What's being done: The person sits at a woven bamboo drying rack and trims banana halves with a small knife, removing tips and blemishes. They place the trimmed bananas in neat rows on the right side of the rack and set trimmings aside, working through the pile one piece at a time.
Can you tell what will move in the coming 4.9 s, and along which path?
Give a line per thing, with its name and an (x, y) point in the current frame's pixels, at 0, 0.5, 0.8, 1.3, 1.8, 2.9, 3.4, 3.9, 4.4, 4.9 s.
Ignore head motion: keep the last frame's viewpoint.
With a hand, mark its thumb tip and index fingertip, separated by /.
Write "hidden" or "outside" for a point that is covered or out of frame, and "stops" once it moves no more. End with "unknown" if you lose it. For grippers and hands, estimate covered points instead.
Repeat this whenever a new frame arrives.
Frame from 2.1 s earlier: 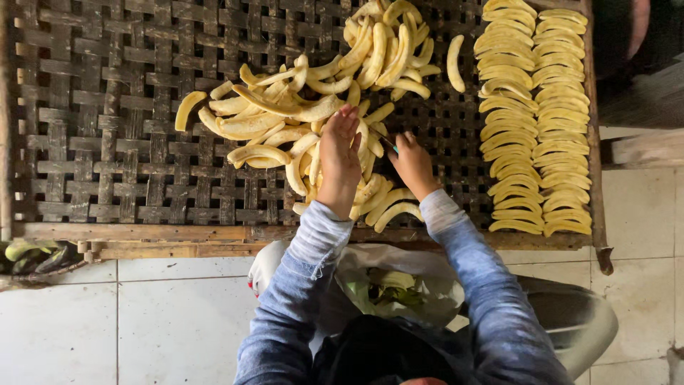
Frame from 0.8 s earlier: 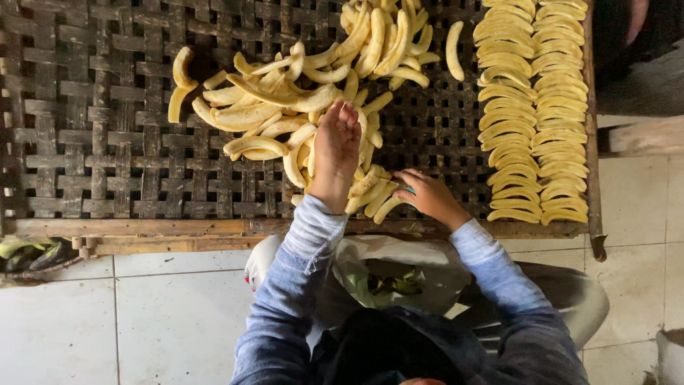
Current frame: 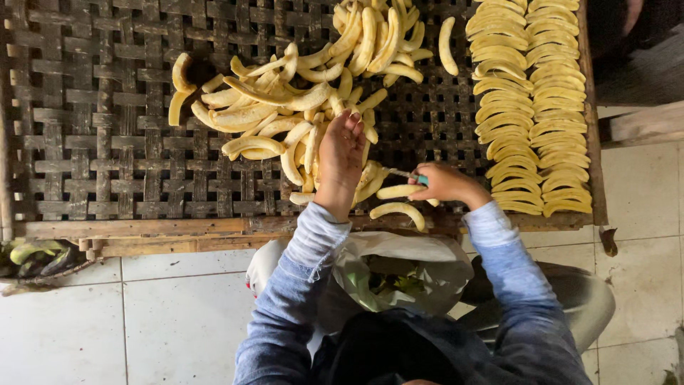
small knife with teal handle: (413, 176) (411, 145) (387, 173) (384, 168) hidden (373, 83) (381, 51) (401, 86) (423, 127) (384, 185)
peeled banana: (404, 192) (378, 135) (339, 125) (344, 124) (351, 128) (374, 132) (362, 76) (357, 40) stops
curved peeled banana: (399, 210) (399, 210) (399, 210) (399, 210) (399, 210) (399, 210) (399, 210) (385, 204) (387, 130) (321, 136)
left hand: (341, 116)/(348, 112) (356, 111)/(361, 89) (303, 98)/(308, 84) (305, 90)/(315, 78) (317, 91)/(328, 85) (352, 102)/(368, 88) (308, 105)/(324, 91) (313, 105)/(320, 92) (373, 113)/(381, 83) (299, 121)/(308, 105)
right hand: (414, 199)/(418, 185) (398, 151)/(400, 163) (394, 179)/(387, 153) (391, 176)/(382, 151) (376, 159)/(373, 136) (385, 99)/(385, 86) (360, 59)/(366, 64) (393, 219)/(399, 203) (396, 141)/(401, 139) (388, 196)/(382, 167)

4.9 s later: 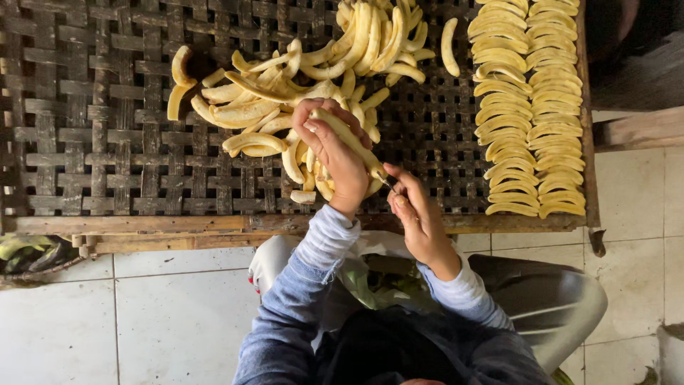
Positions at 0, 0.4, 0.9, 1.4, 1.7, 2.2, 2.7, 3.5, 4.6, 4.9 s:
small knife with teal handle: (393, 186) (385, 190) (384, 176) (383, 163) (382, 156) (458, 215) (533, 205) (475, 189) (487, 177) (488, 178)
curved peeled banana: (349, 139) (347, 146) (356, 155) (375, 181) (393, 183) (419, 211) (492, 199) (470, 204) (464, 200) (464, 200)
curved banana half: hidden hidden hidden hidden hidden hidden (413, 207) (400, 187) (456, 186) (456, 190)
left hand: (311, 121)/(319, 104) (315, 118)/(320, 99) (327, 120)/(338, 106) (351, 142)/(365, 138) (380, 153)/(396, 144) (423, 163)/(444, 160) (455, 163)/(481, 178) (425, 156)/(433, 161) (461, 188)/(463, 179) (456, 193)/(462, 185)
right hand: (398, 197)/(391, 168) (389, 197)/(388, 168) (381, 186)/(382, 157) (381, 183)/(380, 157) (401, 174)/(400, 152) (440, 218)/(437, 197) (506, 210)/(507, 193) (469, 202)/(470, 198) (482, 186)/(483, 179) (482, 189)/(483, 182)

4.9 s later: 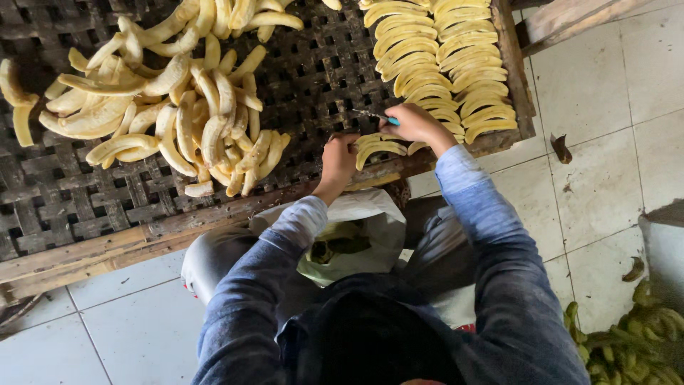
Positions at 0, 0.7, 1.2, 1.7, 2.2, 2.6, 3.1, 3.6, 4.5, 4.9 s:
small knife with teal handle: (384, 118) (252, 119) (251, 129) (249, 140) (310, 120) (295, 152) hidden hidden (388, 143) (357, 143)
short banana piece: (199, 189) (199, 189) (225, 168) (258, 141) (309, 135) (302, 125) (310, 121) (318, 124) (353, 161) (332, 156)
left hand: (354, 144)/(359, 133) (324, 198)/(322, 186) (273, 201)/(270, 180) (266, 147)/(268, 139) (285, 103)/(301, 107) (264, 108)/(291, 111) (288, 103)/(302, 106) (287, 111)/(321, 102) (355, 145)/(366, 144) (324, 133)/(318, 128)
right hand: (381, 132)/(381, 123) (246, 131)/(249, 126) (177, 211)/(161, 200) (230, 157)/(220, 140) (318, 139)/(315, 115) (304, 162)/(298, 134) (309, 148)/(294, 117) (320, 134)/(309, 107) (383, 155)/(388, 144) (375, 156)/(381, 141)

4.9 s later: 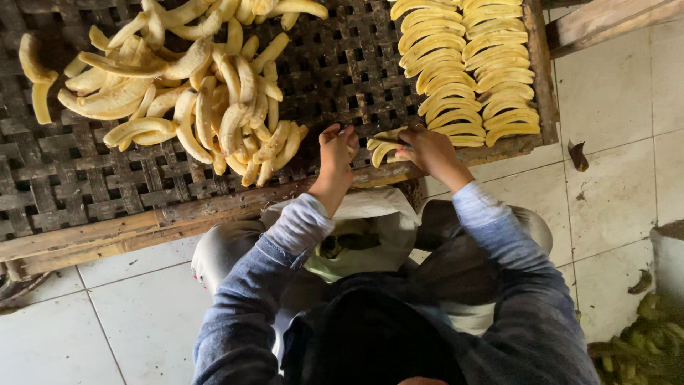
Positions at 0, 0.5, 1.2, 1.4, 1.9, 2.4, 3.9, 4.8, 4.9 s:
small knife with teal handle: (381, 140) (341, 138) (305, 92) (287, 114) outside outside (319, 19) (403, 78) (411, 82)
short banana piece: (349, 151) hidden hidden hidden (136, 124) (165, 83) (204, 75) (211, 74) (213, 74)
thick peeled banana: (231, 125) (256, 117) (291, 105) (254, 111) hidden hidden hidden hidden hidden
long banana slice: outside outside outside outside outside (332, 3) (343, 109) stops
banana slice: hidden hidden hidden hidden hidden outside (286, 23) (354, 98) (362, 99)
left hand: (345, 128)/(338, 122) (209, 99)/(217, 93) (173, 105)/(170, 95) (151, 122)/(150, 107) (107, 118)/(110, 106) (139, 67)/(144, 64) (183, 54)/(187, 52) (193, 51)/(195, 49) (195, 51)/(197, 49)
right hand: (395, 154)/(403, 139) (334, 147)/(335, 136) (290, 118)/(296, 113) (252, 129)/(259, 126) outside outside (288, 27)/(300, 16) (379, 92)/(381, 86) (388, 97)/(390, 91)

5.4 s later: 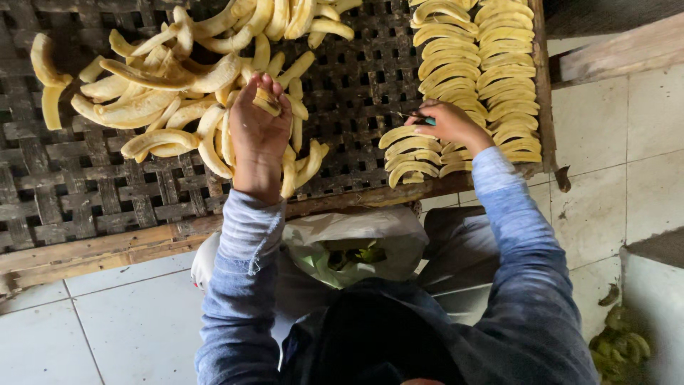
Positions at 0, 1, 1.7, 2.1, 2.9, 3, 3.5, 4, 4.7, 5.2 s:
small knife with teal handle: (423, 119) (329, 165) stops
short banana piece: (266, 102) (247, 99) (247, 98) (257, 99) (253, 98) (251, 97) (247, 98) (252, 101) (247, 97) (238, 94)
banana slice: hidden outside (368, 110) (402, 120) stops
banana slice: hidden hidden hidden hidden hidden outside (304, 12) (388, 106) stops
left hand: (253, 80)/(255, 77) (230, 75)/(235, 73) (231, 75)/(235, 73) (243, 76)/(245, 75) (237, 75)/(240, 73) (234, 74)/(236, 72) (230, 75)/(234, 73) (238, 79)/(240, 77) (229, 75)/(234, 74) (220, 70)/(225, 67)
right hand: (414, 134)/(406, 123) outside (376, 98)/(375, 90) (403, 110)/(399, 102) (306, 1)/outside outside (296, 5)/outside (381, 104)/(378, 100) (345, 45)/(343, 34) outside

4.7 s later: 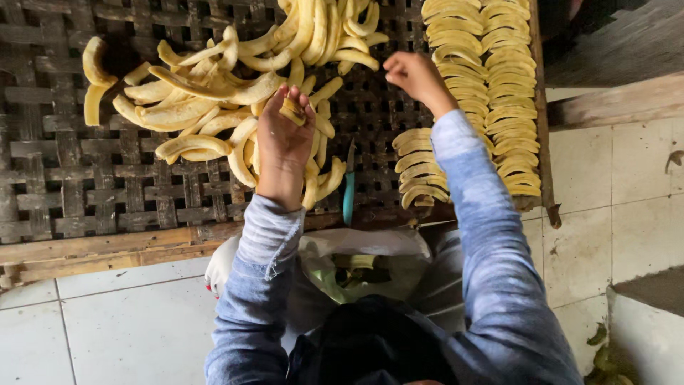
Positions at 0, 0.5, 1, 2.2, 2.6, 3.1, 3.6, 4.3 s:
banana slice: hidden (308, 19) hidden (413, 123) stops
banana slice: hidden hidden hidden hidden hidden (310, 21) (379, 49) (405, 113)
right hand: (381, 75)/(380, 65) (281, 4)/outside unknown

